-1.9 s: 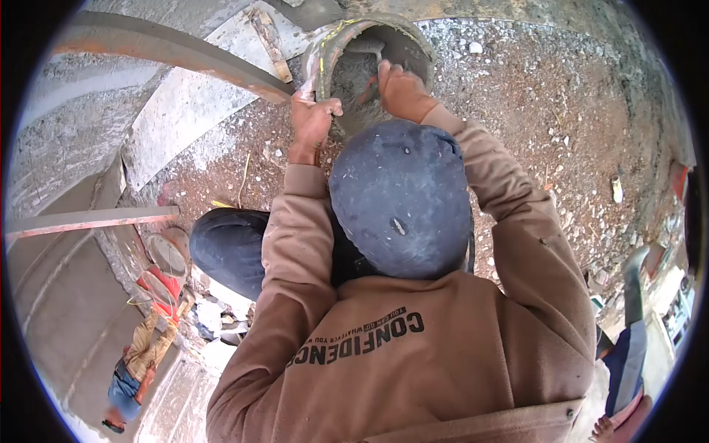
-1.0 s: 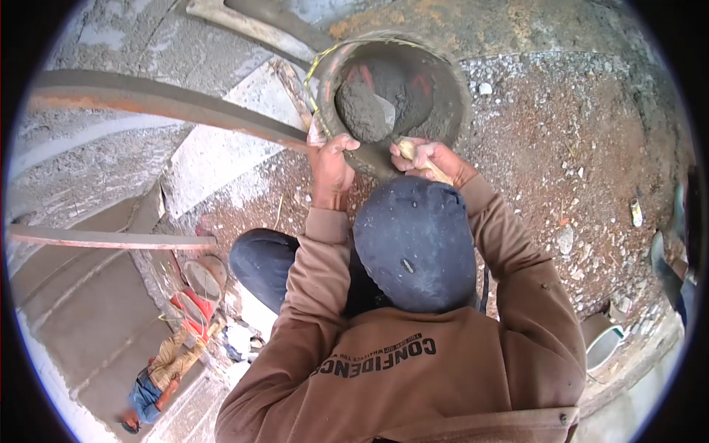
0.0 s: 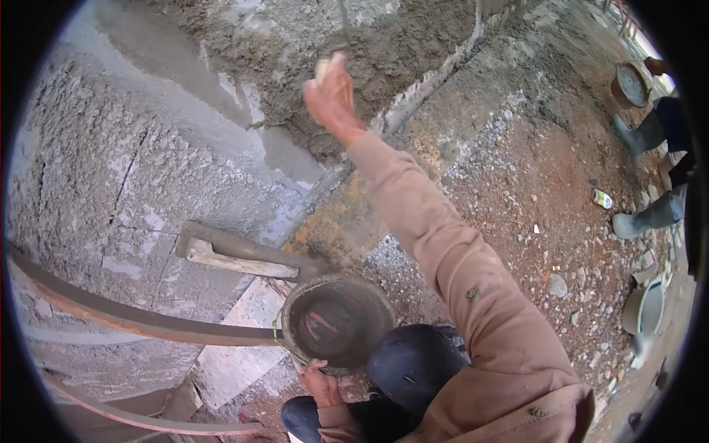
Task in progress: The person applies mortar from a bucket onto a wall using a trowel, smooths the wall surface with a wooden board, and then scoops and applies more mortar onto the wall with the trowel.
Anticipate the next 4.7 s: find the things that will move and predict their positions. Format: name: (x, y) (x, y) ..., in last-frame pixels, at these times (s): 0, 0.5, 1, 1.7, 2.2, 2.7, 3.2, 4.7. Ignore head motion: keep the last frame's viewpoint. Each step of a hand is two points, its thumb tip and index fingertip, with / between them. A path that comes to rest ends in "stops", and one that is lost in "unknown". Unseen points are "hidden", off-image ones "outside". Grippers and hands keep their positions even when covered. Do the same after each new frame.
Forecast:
mortar-coated gray bucket: (337, 322) (314, 422) hidden hidden hidden hidden hidden hidden
trowel with wooden handle: (341, 47) (541, 370) hidden hidden hidden hidden hidden (652, 73)
orange mortar bucket with yellow handle: (629, 85) (629, 85) (629, 85) (629, 85) (629, 85) (629, 85) (629, 85) (589, 154)
left hand: (325, 364)/(301, 344) outside/(294, 439) unknown
right hand: (316, 82)/(331, 60) (531, 384)/(536, 376) unknown

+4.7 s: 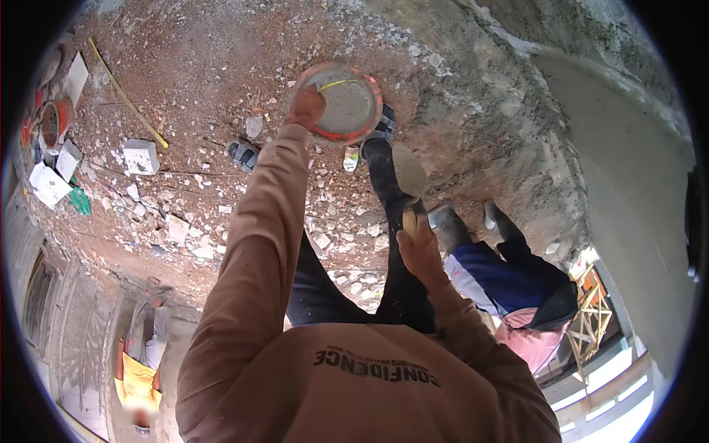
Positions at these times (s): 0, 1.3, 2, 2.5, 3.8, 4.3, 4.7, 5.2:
trowel with wooden handle: (410, 194) hidden hidden hidden (353, 123) stops
left hand: (320, 94)/(316, 95) (88, 232)/(86, 223) unknown
right hand: (402, 232)/(416, 216) (228, 126)/(239, 113) unknown

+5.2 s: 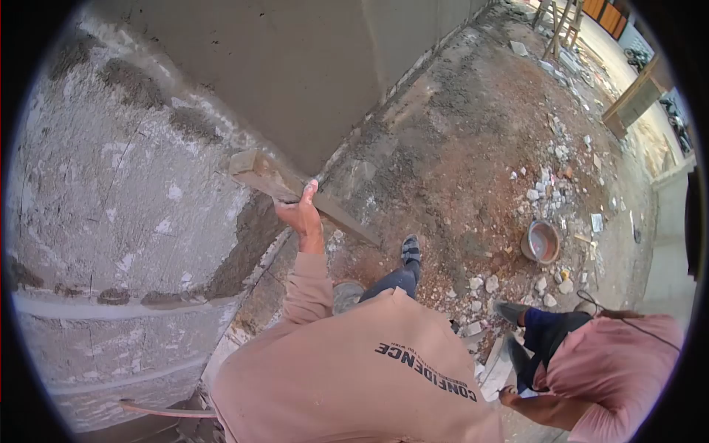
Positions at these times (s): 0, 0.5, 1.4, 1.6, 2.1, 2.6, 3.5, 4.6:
long wooden board: (301, 197) (364, 107) (396, 50) (387, 39) (379, 62) stops
wooden plastering float: hidden hidden (530, 91) (517, 68) (454, 46) (406, 58) (434, 62) hidden
left hand: (310, 182)/(290, 174) (391, 63)/(368, 61) (417, 15)/(403, 16) (404, 11)/(390, 11) (406, 34)/(387, 38) (483, 107)/(477, 116) (558, 165)/(560, 172) (520, 246)/(520, 251)
right hand: (488, 334)/(482, 332) (524, 220)/(516, 219) (538, 108)/(535, 107) (527, 89)/(526, 94) (463, 66)/(462, 66) (409, 72)/(410, 73) (489, 91)/(485, 89) (398, 204)/(396, 201)

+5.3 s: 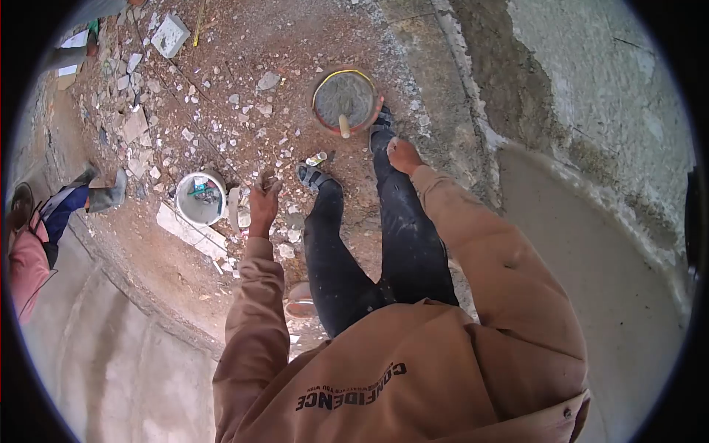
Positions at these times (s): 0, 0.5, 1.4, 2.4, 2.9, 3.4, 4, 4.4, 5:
trowel with wooden handle: (343, 120) (358, 105) (367, 99) (369, 91) (351, 100) (362, 98) (357, 100) (369, 101) (356, 109)
orange mortar bucket with yellow handle: (345, 102) (346, 97) (358, 93) stops
left hand: (279, 185)/(273, 173) (364, 95)/(353, 96) (325, 72)/(326, 72) (324, 87)/(322, 68) (290, 227)/(282, 215) (316, 297)/(310, 290) (308, 295)/(304, 291) (298, 272)/(296, 270) (289, 279)/(287, 276)
right hand: (389, 148)/(392, 148) (353, 119)/(357, 116) (366, 109)/(369, 105) (381, 95)/(374, 102) (350, 111)/(356, 116) (367, 114)/(374, 110) (356, 118)/(362, 120) (372, 113)/(378, 114) (358, 116)/(365, 113)

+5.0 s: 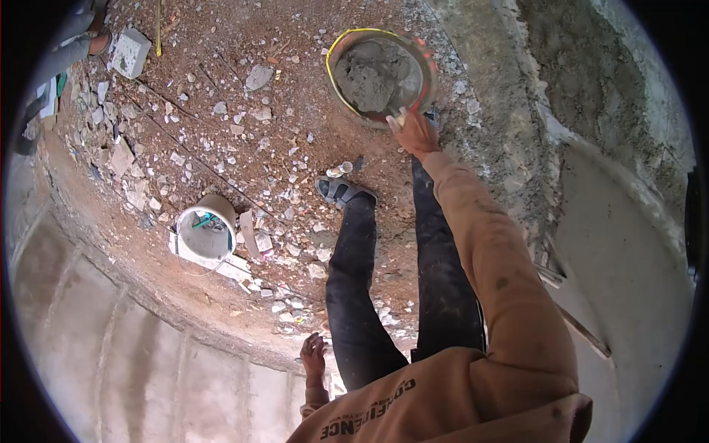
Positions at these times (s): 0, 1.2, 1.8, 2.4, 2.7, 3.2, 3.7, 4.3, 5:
trowel with wooden handle: (388, 109) hidden (385, 80) (540, 4) hidden (557, 73) (390, 93) hidden (635, 46)
left hand: (320, 340)/(318, 334) (316, 340)/(312, 332) (354, 387)/(353, 381) (345, 365)/(342, 357) (353, 353)/(348, 345) (377, 370)/(369, 363) (372, 385)/(365, 382) (349, 367)/(342, 361) (364, 366)/(357, 362)

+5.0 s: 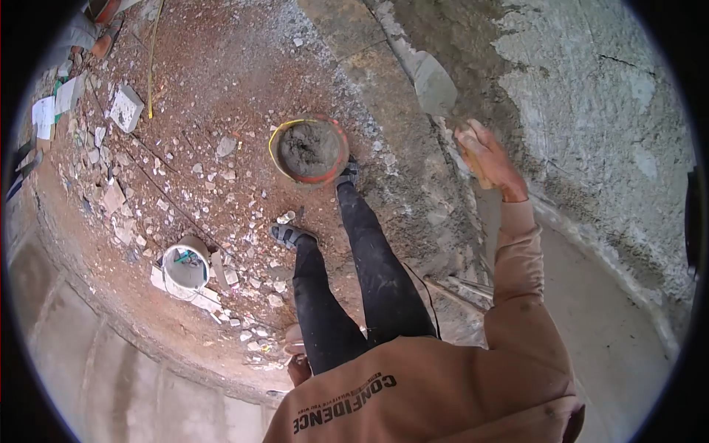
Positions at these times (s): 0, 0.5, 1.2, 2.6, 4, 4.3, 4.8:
trowel with wooden handle: (449, 109) (318, 154) (298, 133) (312, 163) (457, 13) (343, 142) (308, 163)
left hand: (305, 358)/(301, 356) (306, 391)/(307, 389) (290, 354)/(289, 350) (294, 370)/(294, 368) (297, 329)/(295, 325) (287, 337)/(287, 333) (290, 362)/(290, 359)
right hand: (460, 134)/(459, 131) (316, 161)/(322, 154) (311, 155)/(322, 131) (313, 175)/(318, 166) (474, 29)/(471, 35) (354, 160)/(356, 149) (306, 171)/(313, 162)

